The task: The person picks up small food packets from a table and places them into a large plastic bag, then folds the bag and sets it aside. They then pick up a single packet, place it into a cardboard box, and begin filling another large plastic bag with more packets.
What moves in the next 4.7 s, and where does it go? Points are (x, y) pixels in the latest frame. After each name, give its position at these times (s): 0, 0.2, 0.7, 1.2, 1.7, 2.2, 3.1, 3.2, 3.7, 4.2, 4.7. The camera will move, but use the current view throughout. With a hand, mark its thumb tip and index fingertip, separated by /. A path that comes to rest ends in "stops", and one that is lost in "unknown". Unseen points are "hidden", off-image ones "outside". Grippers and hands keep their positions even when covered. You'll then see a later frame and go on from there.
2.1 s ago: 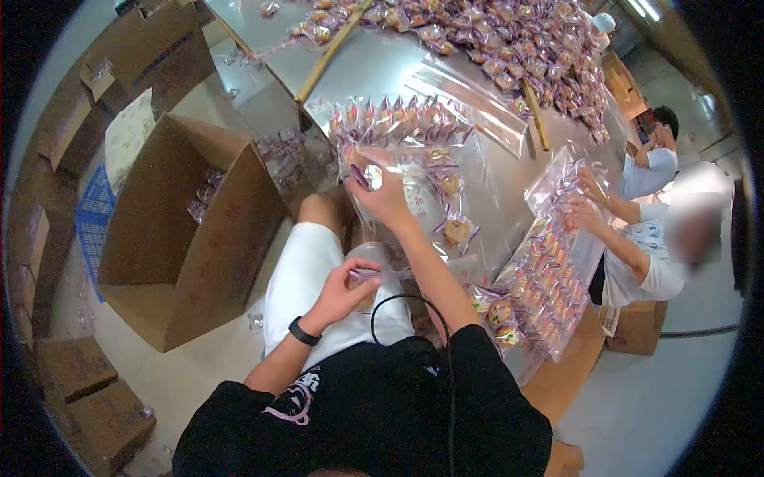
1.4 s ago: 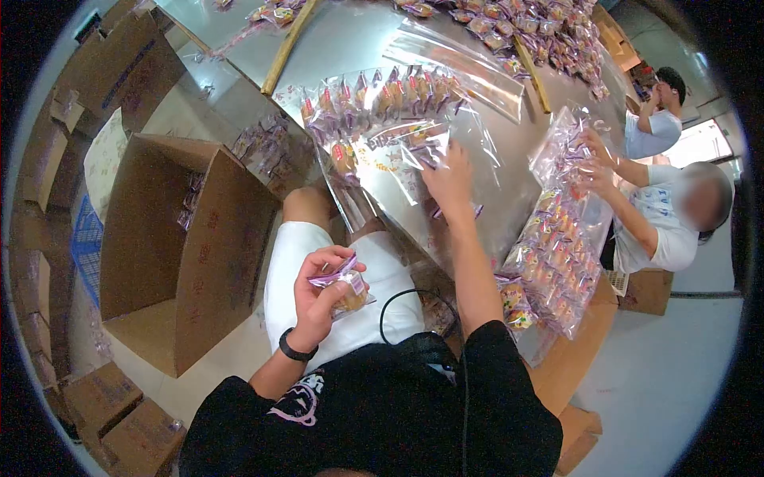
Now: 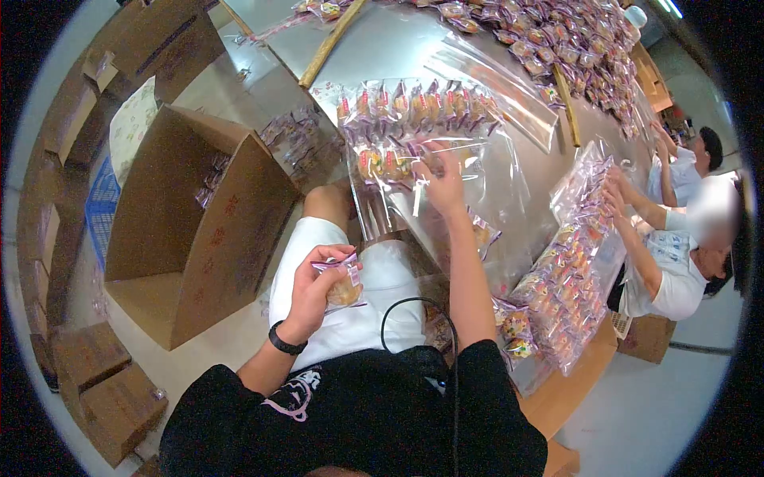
purple-edged cake packet: (341, 281) (342, 281) (338, 279) (386, 268) (459, 220) (457, 170) hidden hidden hidden hidden hidden
purple-edged cake packet: (427, 156) (426, 155) (425, 159) (417, 159) (417, 159) (417, 159) (427, 150) (428, 149) (421, 151) (406, 148) (404, 156)
left hand: (342, 269)/(341, 259) (342, 268)/(341, 260) (335, 267)/(334, 257) (395, 286)/(362, 238) (413, 216)/(386, 203) (416, 246)/(395, 197) (360, 180)/(388, 186) (358, 183)/(387, 188) (412, 183)/(387, 174) (387, 184)/(401, 189) (402, 198)/(360, 194)
right hand: (413, 166)/(423, 142) (424, 176)/(433, 157) (421, 185)/(446, 151) (410, 306)/(417, 250) (450, 228)/(468, 205) (446, 162)/(460, 149) (414, 181)/(443, 151) (414, 184)/(436, 152) (406, 184)/(420, 154) (407, 167)/(419, 151) (401, 176)/(415, 148)

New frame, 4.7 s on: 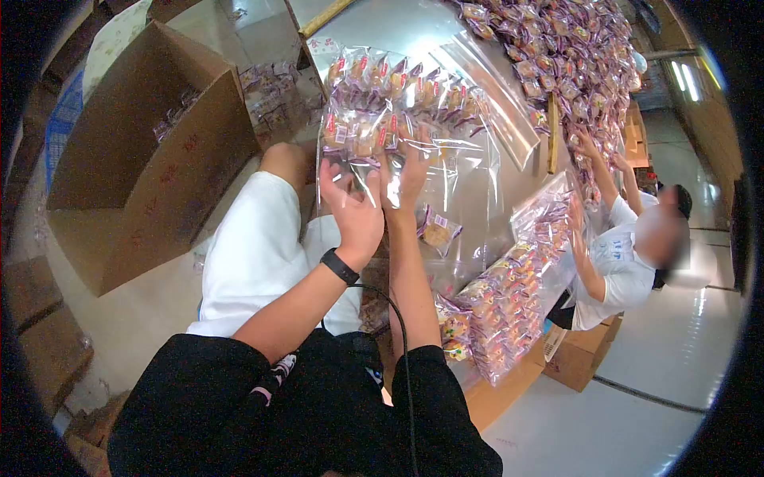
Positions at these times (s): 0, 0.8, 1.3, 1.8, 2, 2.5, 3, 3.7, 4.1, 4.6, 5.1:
large clear plastic bag: (408, 137) (411, 136) (414, 134) (414, 135) (411, 130) (404, 129) (405, 128) (404, 127) (404, 129) (409, 136) (419, 154)
purple-edged cake packet: hidden (441, 148) (441, 148) (441, 148) (442, 145) (426, 136) (429, 136) (431, 134) (431, 127) (433, 131) hidden
purple-edged cake packet: (335, 134) (344, 119) (346, 115) (345, 115) (344, 107) (347, 117) (349, 117) (348, 116) (346, 117) (347, 112) (346, 123)
purple-edged cake packet: (363, 136) (367, 125) (373, 119) (385, 118) (379, 113) (373, 118) (376, 121) (379, 120) (377, 119) (381, 115) (404, 120)
purple-edged cake packet: (389, 131) (389, 125) (393, 121) (408, 131) (405, 128) (400, 128) (402, 130) (407, 127) (407, 121) (407, 120) (433, 129)
left hand: (375, 174)/(330, 160) (361, 140)/(347, 125) (371, 137)/(339, 127) (395, 151)/(371, 117) (388, 136)/(367, 117) (383, 145)/(366, 133) (384, 147)/(371, 148) (392, 146)/(392, 120) (382, 150)/(386, 117) (372, 139)/(365, 118) (368, 155)/(375, 117)
right hand: (376, 151)/(399, 128) (368, 150)/(388, 127) (371, 150)/(386, 131) (377, 151)/(392, 130) (387, 148)/(401, 133) (392, 147)/(408, 146) (392, 156)/(421, 132) (414, 151)/(438, 142) (405, 149)/(432, 133) (397, 145)/(423, 128) (387, 151)/(402, 125)

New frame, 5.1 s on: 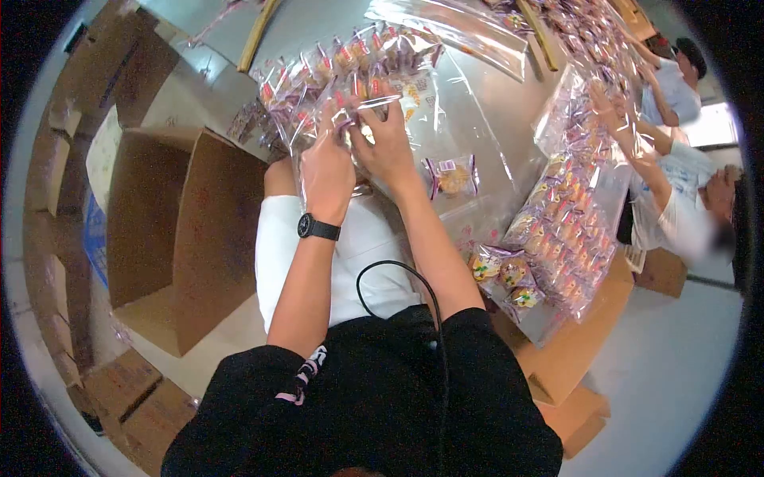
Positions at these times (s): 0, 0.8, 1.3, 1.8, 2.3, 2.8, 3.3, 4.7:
large clear plastic bag: (372, 117) (377, 112) (384, 83) (382, 87) (380, 84) (381, 86) (379, 85) (379, 80)
purple-edged cake packet: hidden hidden (415, 64) (410, 70) (407, 67) (401, 60) (394, 63) (394, 62)
purple-edged cake packet: (306, 124) (302, 113) (324, 78) (324, 78) (324, 78) (317, 72) (304, 87) (298, 83)
purple-edged cake packet: (349, 93) (351, 73) (351, 73) (351, 73) (351, 73) (346, 74) (340, 76) (329, 70)
purple-edged cake packet: (377, 86) (375, 88) (389, 70) (385, 73) (378, 71) (374, 66) (368, 69) (362, 69)
left hand: (337, 141)/(325, 104) (290, 107)/(268, 99) (242, 124)/(250, 120) (302, 208)/(302, 196) (364, 123)/(328, 102) (329, 80)/(319, 92) (316, 84)/(305, 103) (336, 93)/(331, 106)
right hand: (358, 127)/(354, 97) (377, 116)/(396, 90) (379, 107)/(418, 74) (394, 96)/(412, 66) (390, 81)/(409, 66) (383, 97)/(403, 67) (376, 92)/(395, 61) (381, 87)/(397, 67)

